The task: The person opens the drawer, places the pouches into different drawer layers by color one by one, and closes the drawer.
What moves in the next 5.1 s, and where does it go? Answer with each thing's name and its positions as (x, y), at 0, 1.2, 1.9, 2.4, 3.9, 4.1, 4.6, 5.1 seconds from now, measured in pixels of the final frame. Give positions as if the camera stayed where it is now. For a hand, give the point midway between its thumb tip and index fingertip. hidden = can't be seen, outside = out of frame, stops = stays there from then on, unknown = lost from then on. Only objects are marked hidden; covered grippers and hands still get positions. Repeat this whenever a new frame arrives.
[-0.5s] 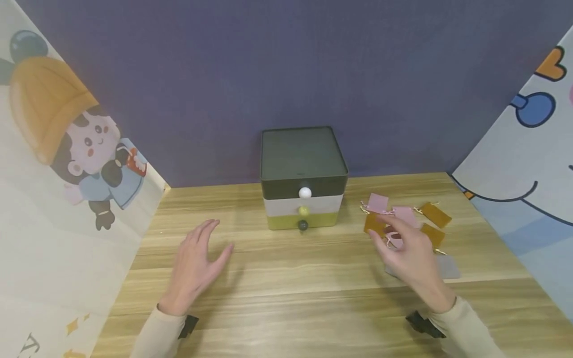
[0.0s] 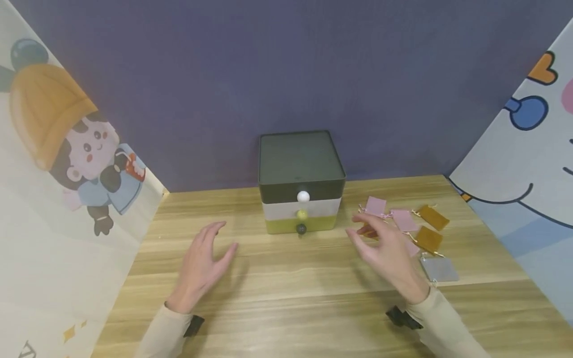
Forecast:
left hand: (230, 234) (254, 224) (263, 220) (267, 215) (266, 203) (265, 202) (263, 199) (261, 197)
right hand: (354, 226) (325, 216) (315, 209) (308, 205) (305, 203) (305, 204) (305, 207) (306, 212)

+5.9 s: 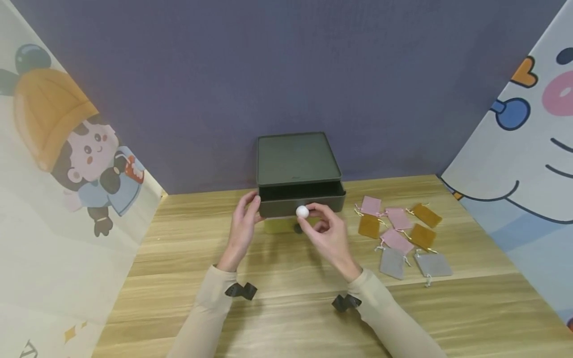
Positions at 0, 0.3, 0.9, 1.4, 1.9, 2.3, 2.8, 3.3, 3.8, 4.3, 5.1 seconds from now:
right hand: (304, 216) (304, 220) (306, 228) (308, 231) (317, 235) (328, 238) (351, 245) (370, 251) (382, 258) (396, 265) (395, 270)

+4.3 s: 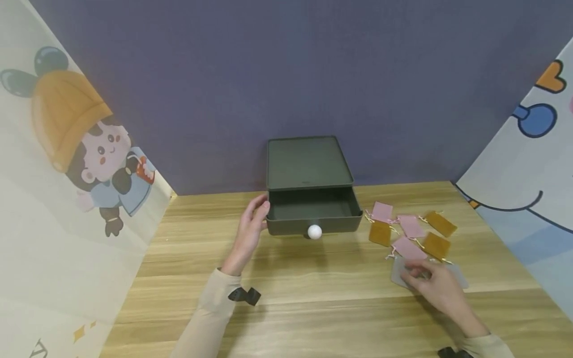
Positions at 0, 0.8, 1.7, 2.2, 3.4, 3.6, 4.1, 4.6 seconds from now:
gray drawstring pouch: (402, 271) (402, 274) (401, 276) (402, 271) (398, 244) (396, 238) (392, 229) (389, 216)
right hand: (408, 274) (407, 280) (407, 278) (408, 272) (405, 242) (404, 236) (403, 227) (404, 215)

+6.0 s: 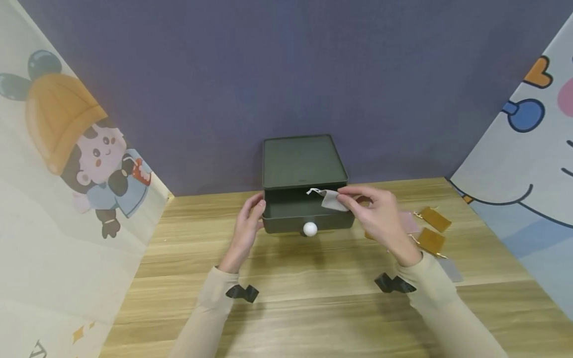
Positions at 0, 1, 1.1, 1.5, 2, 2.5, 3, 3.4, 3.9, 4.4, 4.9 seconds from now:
gray drawstring pouch: (335, 201) (313, 201) (313, 200) (312, 202) (313, 207) stops
right hand: (342, 196) (320, 197) (320, 197) (318, 198) (317, 197) (326, 191) (338, 192) (348, 196) (358, 203) (367, 213) (385, 220)

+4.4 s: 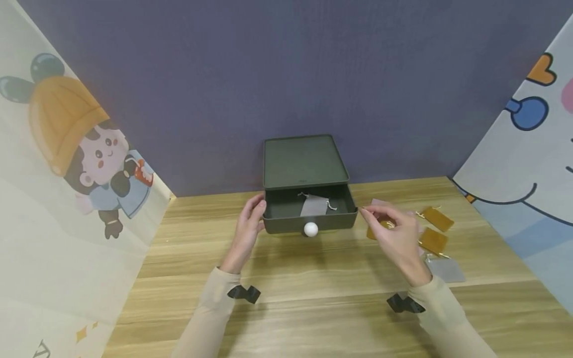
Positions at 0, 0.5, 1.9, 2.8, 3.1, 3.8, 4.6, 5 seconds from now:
gray drawstring pouch: (448, 271) (448, 271) (448, 271) (448, 271) (439, 269) (441, 270) (440, 263) (435, 256)
right hand: (368, 213) (387, 220) (419, 251) (450, 267) (454, 274) (455, 278) (456, 267) (453, 263)

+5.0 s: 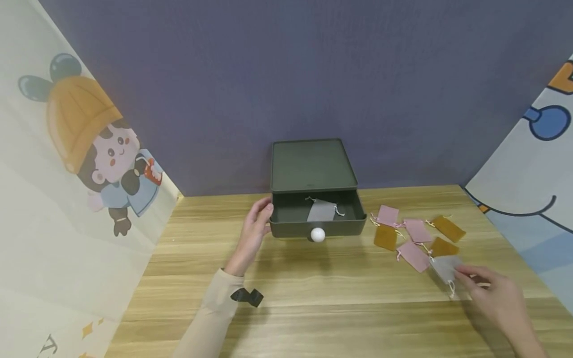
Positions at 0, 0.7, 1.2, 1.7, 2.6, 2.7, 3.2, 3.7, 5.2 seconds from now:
gray drawstring pouch: (447, 268) (436, 261) (431, 252) (422, 245) (410, 237) (408, 237) (402, 231) (393, 223) (346, 209)
right hand: (464, 275) (451, 268) (447, 259) (439, 251) (429, 242) (427, 242) (420, 236) (413, 226) (361, 207)

